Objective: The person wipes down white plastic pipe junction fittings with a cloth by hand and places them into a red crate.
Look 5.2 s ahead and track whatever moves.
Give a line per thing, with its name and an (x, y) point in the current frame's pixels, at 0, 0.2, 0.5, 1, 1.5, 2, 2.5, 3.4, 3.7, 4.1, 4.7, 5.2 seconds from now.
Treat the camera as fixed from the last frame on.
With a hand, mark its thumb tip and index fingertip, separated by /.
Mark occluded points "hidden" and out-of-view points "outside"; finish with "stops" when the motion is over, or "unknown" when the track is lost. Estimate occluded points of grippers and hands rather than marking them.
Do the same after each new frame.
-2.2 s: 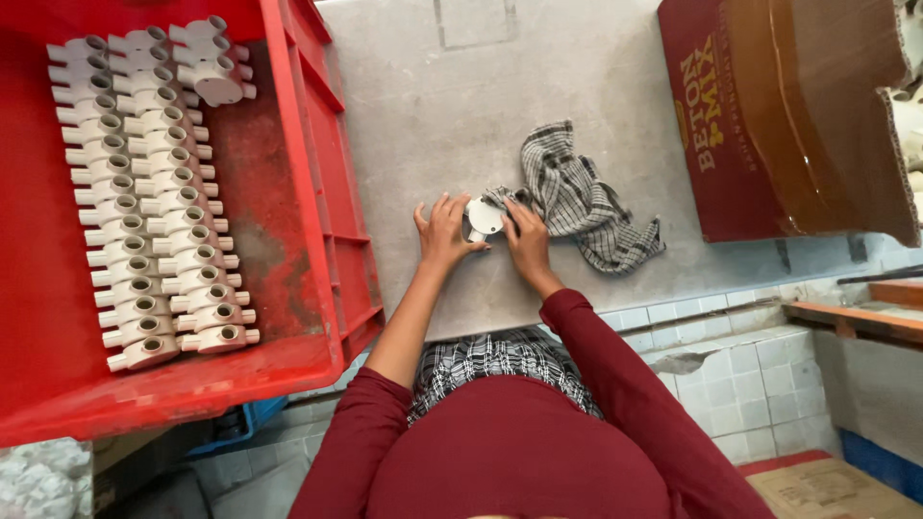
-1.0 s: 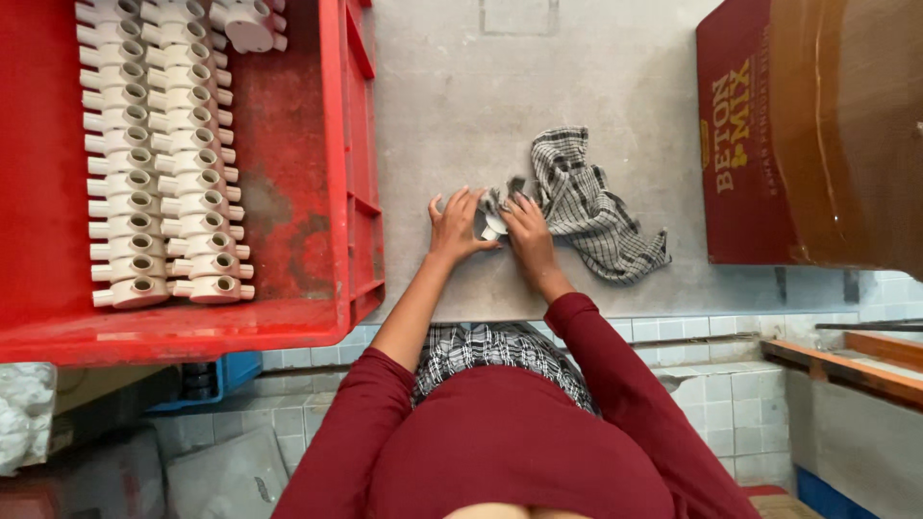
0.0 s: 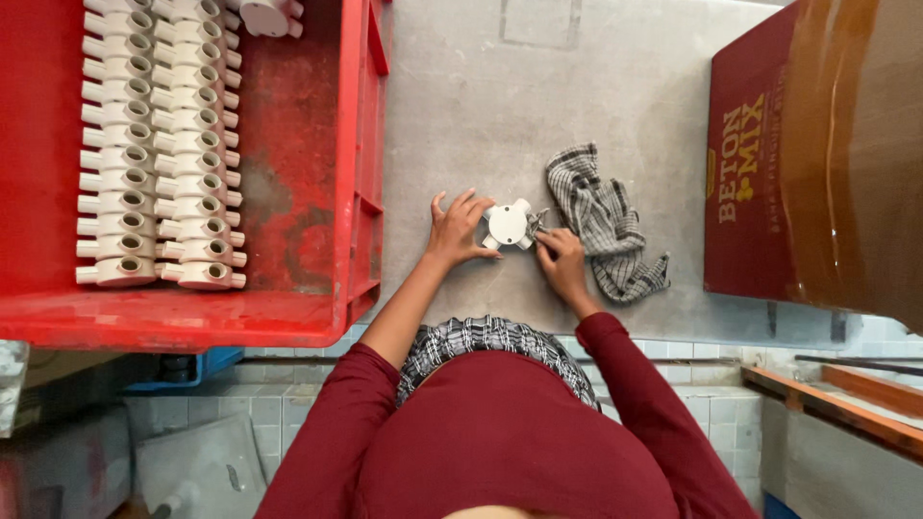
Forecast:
black and white checked cloth: (601, 225) (602, 224) (582, 224) (590, 224) (605, 225) (603, 224) (610, 227) (589, 221) (589, 218) (615, 225) (611, 232) (618, 233)
left hand: (497, 258)/(494, 204) (495, 256)/(494, 204) (488, 251)/(490, 203) (492, 257)/(493, 206) (497, 256)/(493, 203) (497, 258)/(491, 205) (497, 258)/(493, 205) (494, 250)/(485, 196) (503, 253)/(486, 194) (504, 257)/(494, 201) (512, 245)/(493, 207) (512, 252)/(492, 208)
right hand: (539, 243)/(535, 236) (526, 236)/(518, 228) (490, 252)/(485, 241) (514, 252)/(496, 240) (545, 250)/(539, 236) (511, 211)/(508, 203) (540, 205)/(537, 194) (488, 238)/(479, 225) (501, 236)/(492, 211) (536, 223)/(533, 213) (511, 245)/(510, 222) (547, 237)/(553, 212)

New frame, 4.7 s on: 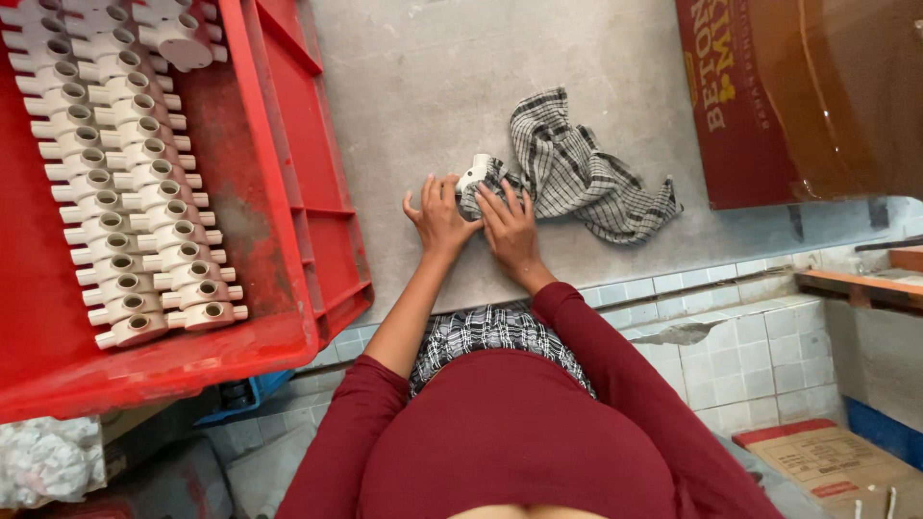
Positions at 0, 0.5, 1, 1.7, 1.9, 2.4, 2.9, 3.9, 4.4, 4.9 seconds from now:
white four-way pipe junction fitting: (479, 183) (479, 187) (505, 179) (497, 162) (483, 182) (462, 196) (454, 194) (473, 194) stops
black and white checked cloth: (583, 176) (592, 174) (610, 169) (617, 170) (611, 167) (568, 176) (554, 178) (575, 177) (580, 170) (584, 168)
left hand: (488, 214)/(458, 180) (488, 221)/(456, 182) (529, 198)/(491, 145) (499, 187)/(474, 137) (479, 219)/(451, 169) (473, 228)/(441, 183) (466, 222)/(443, 183) (477, 229)/(447, 181) (474, 233)/(452, 180) (473, 234)/(456, 181)
right hand: (482, 215)/(474, 192) (520, 197)/(520, 170) (537, 200)/(535, 176) (558, 169)/(556, 165) (537, 175)/(535, 169) (468, 217)/(455, 191) (450, 216)/(442, 182) (518, 217)/(500, 196) (480, 179)/(469, 172) (484, 182)/(469, 166)

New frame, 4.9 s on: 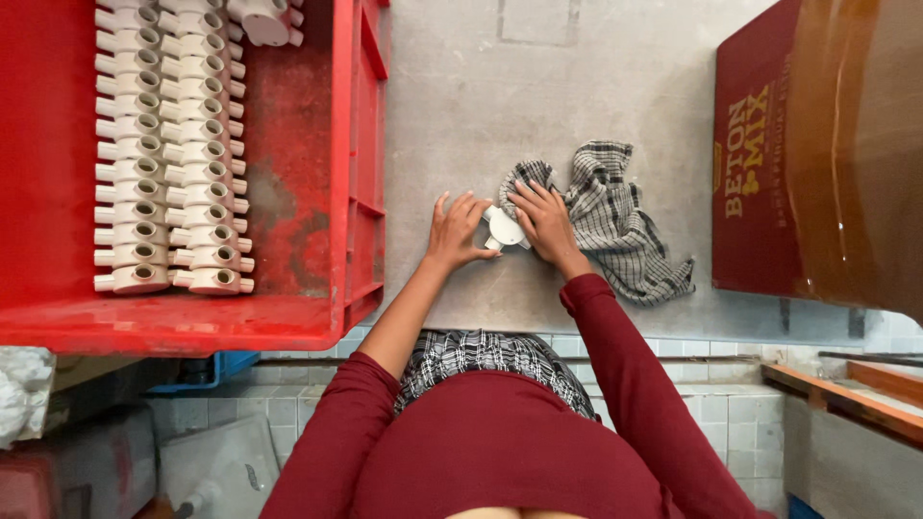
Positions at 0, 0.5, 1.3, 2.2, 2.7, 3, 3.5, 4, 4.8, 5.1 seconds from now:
white four-way pipe junction fitting: (505, 226) (507, 223) (497, 223) (500, 224) (503, 226) (502, 221) (502, 222) (502, 221) (492, 217) (487, 219)
black and white checked cloth: (613, 219) (609, 238) (591, 229) (629, 234) (605, 239) (603, 239) (612, 239) (610, 235) (600, 229) (588, 228)
left hand: (494, 257)/(490, 205) (496, 256)/(490, 207) (494, 254)/(477, 191) (498, 269)/(490, 198) (501, 258)/(501, 206) (506, 254)/(498, 204) (494, 261)/(492, 203) (485, 252)/(485, 202) stops
right hand: (517, 211)/(506, 193) (524, 244)/(533, 225) (504, 205)/(503, 196) (536, 243)/(546, 248) (514, 258)/(517, 245) (515, 267)/(519, 250) (532, 251)/(532, 241) (531, 260)/(527, 256) (487, 227)/(499, 201) (474, 249)/(478, 221)

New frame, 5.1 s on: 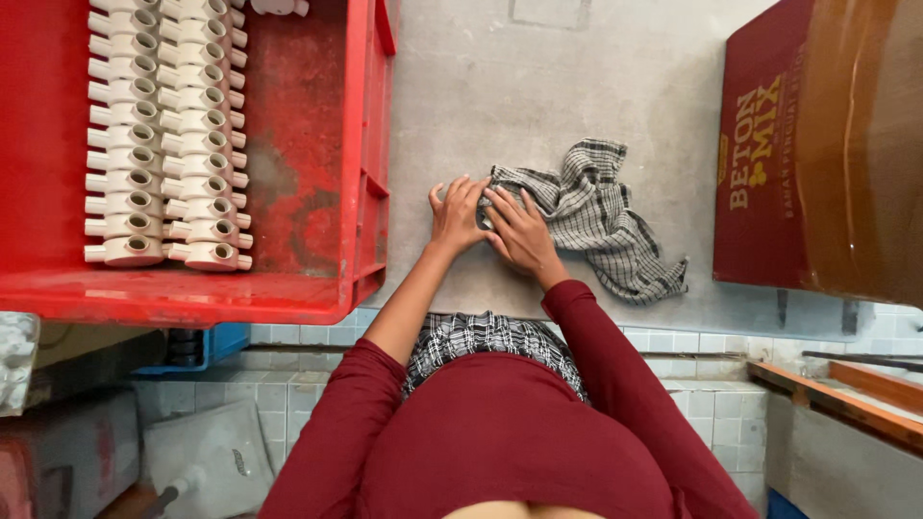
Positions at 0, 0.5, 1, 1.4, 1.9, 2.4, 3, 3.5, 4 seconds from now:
black and white checked cloth: (597, 216) (590, 214) (592, 215) (604, 218) (601, 208) (631, 221) (618, 224) (626, 225) (628, 216)
left hand: (492, 238)/(489, 182) (490, 228)/(472, 176) (488, 232)/(473, 176) (492, 233)/(474, 180) (490, 233)/(488, 182) (491, 236)/(486, 178) (496, 169)/(491, 189) (488, 171)/(484, 191) (498, 175)/(491, 193)
right hand: (481, 235)/(485, 207) (484, 210)/(482, 187) (500, 243)/(494, 223) (507, 220)/(512, 193) (511, 191)/(510, 178) (573, 204)/(586, 195) (511, 206)/(527, 190) (538, 210)/(549, 192) (550, 195)/(557, 182)

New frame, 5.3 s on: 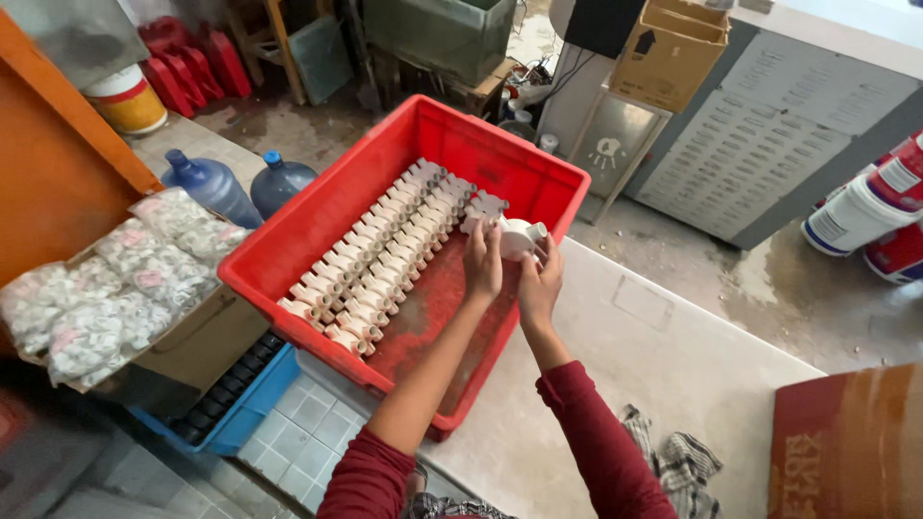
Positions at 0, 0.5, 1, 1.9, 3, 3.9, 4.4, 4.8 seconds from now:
white four-way pipe junction fitting: (518, 239) (469, 221) (472, 240) (473, 242) (483, 238) stops
left hand: (498, 220)/(485, 216) (443, 192)/(452, 202) (452, 199)/(458, 220) (463, 214)/(467, 231) outside outside outside outside
right hand: (524, 257)/(547, 233) (493, 219)/(493, 221) (501, 241)/(496, 246) (493, 245)/(491, 253) outside outside outside outside

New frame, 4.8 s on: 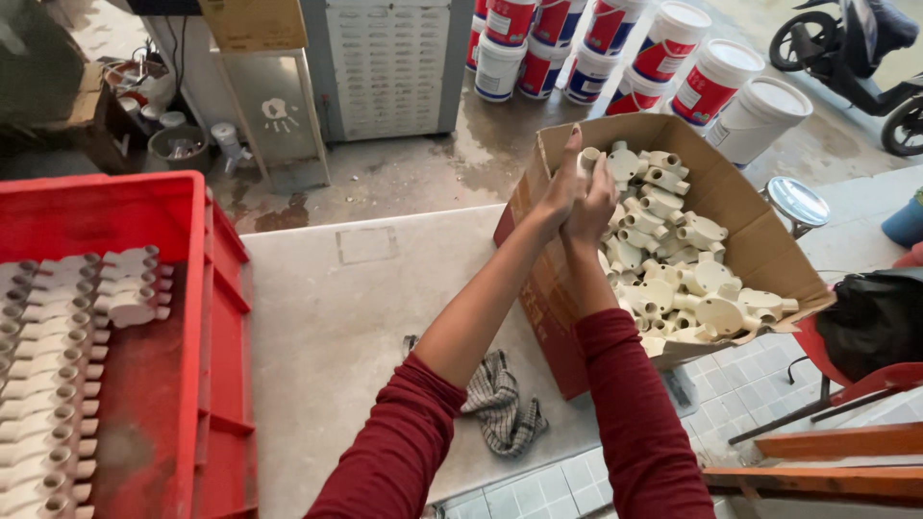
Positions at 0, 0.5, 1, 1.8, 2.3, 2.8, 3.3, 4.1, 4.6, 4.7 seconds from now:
black and white checked cloth: (495, 399) (495, 399) (495, 399) (485, 370) (462, 372) (488, 367) (471, 358) (475, 371) (466, 370) (468, 369)
white four-way pipe junction fitting: (588, 161) (462, 207) (359, 369) (372, 390) (366, 398) (372, 393) (373, 391) (373, 394) stops
left hand: (580, 111)/(585, 131) (462, 232)/(453, 209) (391, 385)/(362, 367) (379, 415)/(345, 384) (368, 416)/(360, 399) (375, 418)/(353, 388) (394, 445)/(377, 401) stops
right hand: (582, 176)/(603, 153) (481, 229)/(499, 209) (389, 375)/(395, 355) (408, 363)/(406, 356) (356, 394)/(356, 365) (410, 369)/(405, 360) (380, 340)/(386, 344) (385, 380)/(382, 364) (374, 379)/(366, 364) (385, 389)/(375, 375)

